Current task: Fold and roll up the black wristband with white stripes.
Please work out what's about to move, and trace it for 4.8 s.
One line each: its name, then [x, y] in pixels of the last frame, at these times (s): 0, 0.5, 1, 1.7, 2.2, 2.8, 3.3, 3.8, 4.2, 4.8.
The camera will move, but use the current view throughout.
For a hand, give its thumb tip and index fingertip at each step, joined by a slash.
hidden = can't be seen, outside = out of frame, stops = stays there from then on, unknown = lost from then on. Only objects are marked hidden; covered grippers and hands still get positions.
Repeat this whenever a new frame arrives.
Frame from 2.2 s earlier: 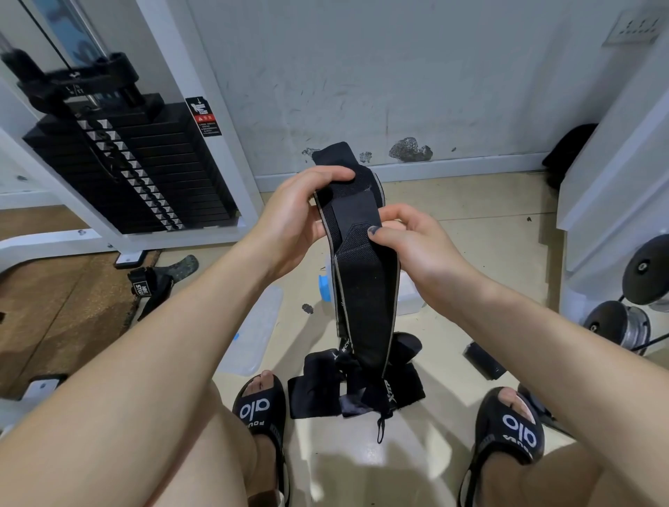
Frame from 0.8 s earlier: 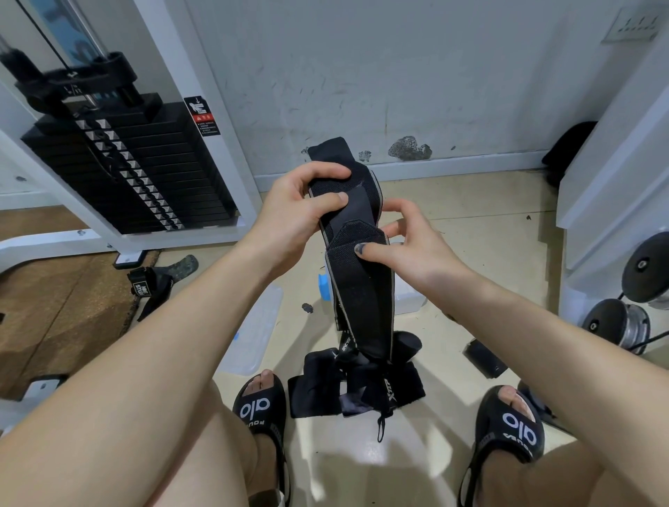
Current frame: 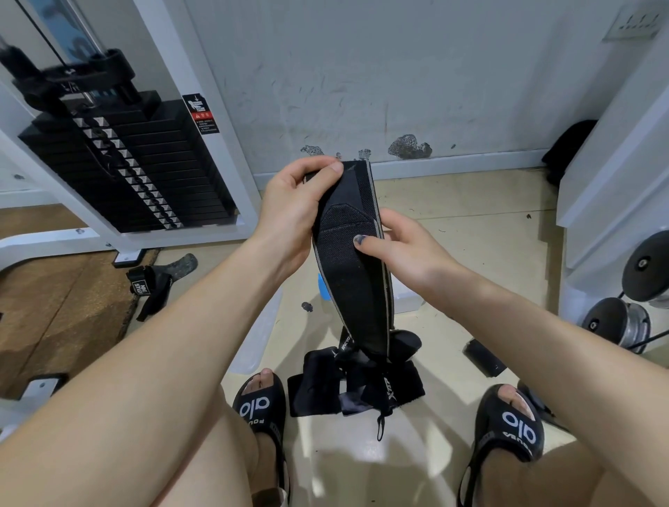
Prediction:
black wristband with white stripes: [353, 256] [353, 268] [348, 263] [350, 268] [351, 281] [361, 272] [367, 265] [374, 262] [369, 241] [360, 237]
left hand: [341, 170]/[340, 167] [350, 173]/[347, 169] [332, 180]/[331, 173] [339, 187]/[334, 173] [345, 203]/[350, 189] [344, 215]/[354, 195] [317, 239]/[350, 215] [338, 229]/[360, 220] [338, 217]/[347, 217] [339, 203]/[359, 202]
right hand: [360, 242]/[347, 227] [355, 234]/[342, 228] [345, 248]/[334, 243] [347, 254]/[342, 240] [347, 255]/[337, 246] [351, 252]/[339, 241] [361, 233]/[351, 239] [376, 224]/[360, 227] [375, 219]/[366, 214] [380, 203]/[382, 185]

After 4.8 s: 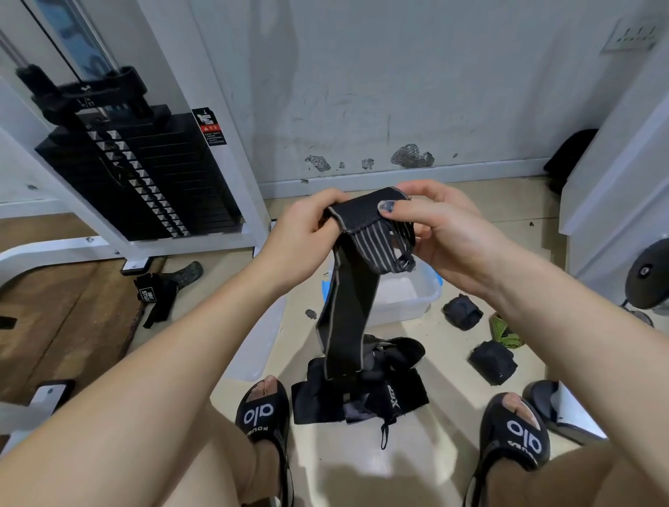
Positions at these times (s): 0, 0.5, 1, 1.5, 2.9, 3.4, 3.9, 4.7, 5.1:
black wristband with white stripes: [363, 246] [376, 237] [379, 235] [381, 237] [387, 247] [379, 254] [380, 261] stops
left hand: [342, 213]/[362, 212] [365, 235]/[367, 208] [370, 251]/[371, 251] [377, 206]/[381, 211] [384, 219]/[386, 196] [366, 197]/[372, 193] [370, 201]/[374, 199] [356, 205]/[374, 195] [361, 189]/[387, 192]
right hand: [382, 213]/[384, 195] [381, 198]/[383, 174] [405, 189]/[410, 151] [393, 205]/[399, 166] [396, 202]/[392, 185] [389, 204]/[379, 192] [392, 208]/[385, 192] [393, 200]/[377, 196] [394, 202]/[388, 189]

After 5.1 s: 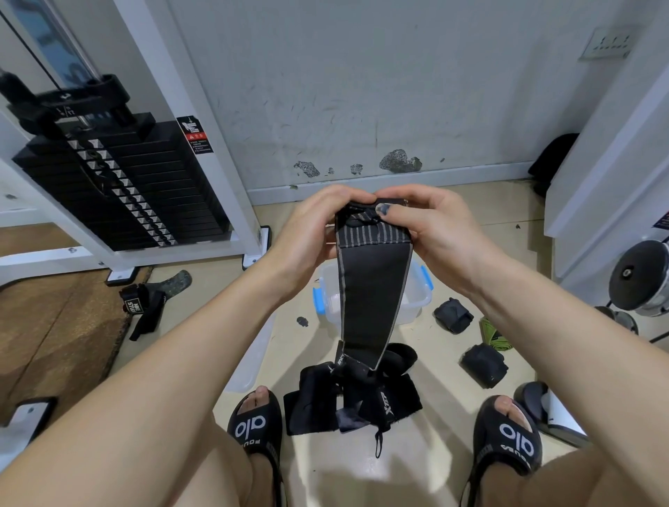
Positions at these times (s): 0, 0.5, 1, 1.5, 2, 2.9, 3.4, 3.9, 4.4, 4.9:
black wristband with white stripes: [372, 270] [367, 267] [367, 271] [367, 267] [372, 263] [373, 258] [369, 262] [366, 252] stops
left hand: [348, 200]/[374, 203] [357, 208]/[367, 204] [354, 207]/[366, 202] [347, 216]/[357, 213] [365, 209]/[366, 202] [368, 208]/[366, 201] [362, 226]/[361, 201] [363, 208]/[364, 199] stops
right hand: [381, 212]/[375, 199] [379, 224]/[364, 213] [378, 219]/[378, 201] [375, 221]/[383, 212] [382, 224]/[382, 199] [380, 226]/[383, 204] [376, 218]/[375, 201] [375, 211]/[375, 202] [376, 223]/[377, 196] [372, 222]/[372, 197]

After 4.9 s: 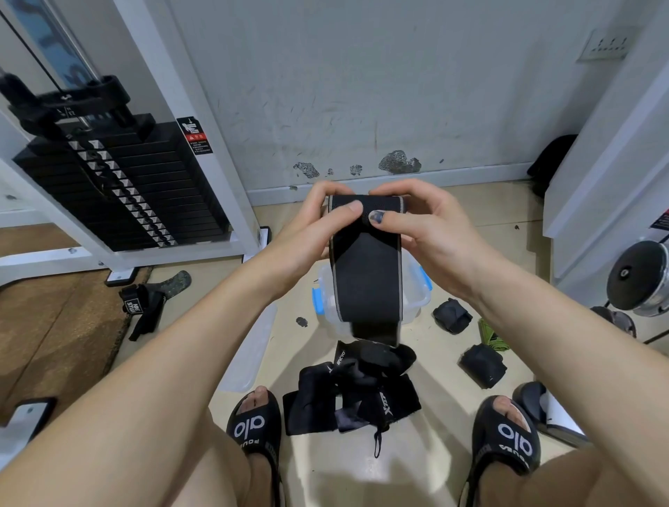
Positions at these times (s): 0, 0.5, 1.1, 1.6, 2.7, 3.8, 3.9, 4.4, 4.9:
black wristband with white stripes: [367, 254] [364, 249] [366, 248] [366, 252] [369, 254] [363, 237] [363, 235] [366, 231] [357, 217]
left hand: [361, 205]/[359, 199] [356, 225]/[361, 196] [354, 214]/[357, 201] [360, 221]/[354, 207] [366, 209]/[360, 198] [354, 212]/[348, 206] [359, 217]/[347, 202] [360, 204]/[357, 214] [365, 217]/[344, 203]
right hand: [370, 222]/[371, 197] [373, 215]/[371, 201] [371, 217]/[372, 201] [372, 212]/[371, 203] [374, 229]/[377, 197] [376, 232]/[377, 191] [371, 215]/[372, 193] [371, 228]/[373, 196] [379, 248]/[377, 230]

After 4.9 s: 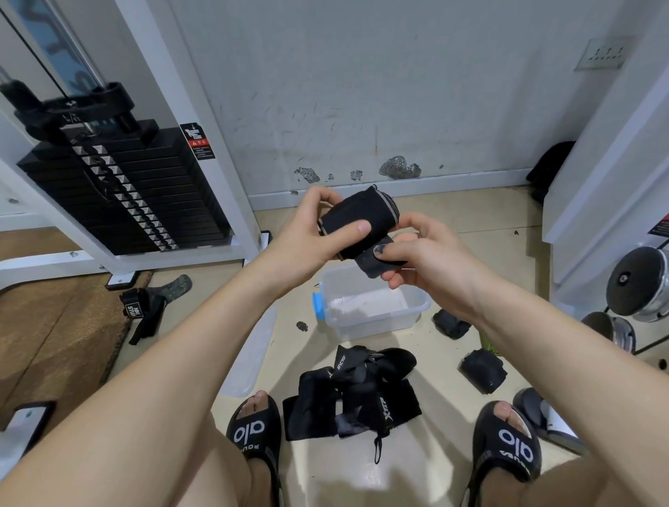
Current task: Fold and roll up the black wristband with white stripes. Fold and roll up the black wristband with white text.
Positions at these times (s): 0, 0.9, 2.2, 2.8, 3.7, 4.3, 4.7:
black wristband with white stripes: [359, 223] [357, 222] [364, 242] [371, 240] [422, 312] [435, 355] [427, 351]
black wristband with white text: [384, 364] [384, 364] [384, 364] [384, 364] [384, 364] [395, 356] [386, 343]
left hand: [367, 223]/[345, 209] [366, 231]/[344, 198] [358, 219]/[375, 210] [371, 221]/[371, 225] [417, 284]/[419, 294] [391, 356]/[392, 353] [385, 340]/[379, 347]
right hand: [380, 253]/[378, 235] [378, 238]/[380, 193] [370, 214]/[375, 219] [388, 206]/[381, 230] [428, 326]/[432, 303] [439, 355]/[446, 347] [426, 354]/[424, 327]

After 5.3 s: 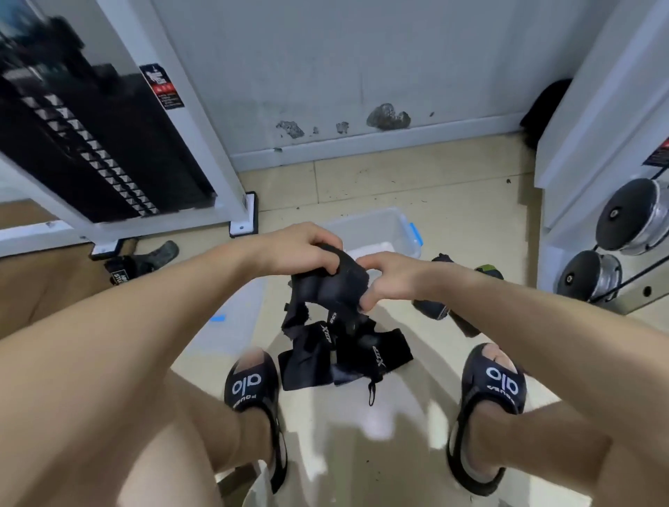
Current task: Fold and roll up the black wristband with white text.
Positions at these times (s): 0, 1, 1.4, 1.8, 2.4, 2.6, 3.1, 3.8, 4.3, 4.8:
black wristband with white text: [332, 285] [346, 319] [326, 297] [300, 270] [277, 262] [280, 253] [273, 248] [269, 243] [281, 240] [308, 237]
black wristband with white text: [355, 337] [355, 337] [355, 337] [355, 337] [336, 316] [337, 315] [336, 321] [336, 260] [352, 256] [354, 211]
left hand: [334, 269]/[329, 270] [318, 315]/[330, 298] [301, 318]/[302, 304] [297, 281]/[300, 270] [283, 243]/[281, 244] [283, 239]/[292, 229] [277, 233]/[285, 227] [276, 202]/[279, 201] [267, 198]/[264, 144] [298, 197]/[306, 161]
right hand: [363, 309]/[350, 289] [338, 300]/[327, 305] [332, 288]/[332, 288] [297, 256]/[297, 264] [347, 315]/[344, 310] [340, 323]/[338, 311] [340, 320]/[340, 309] [351, 249]/[332, 235] [371, 232]/[353, 212] [383, 207]/[356, 183]

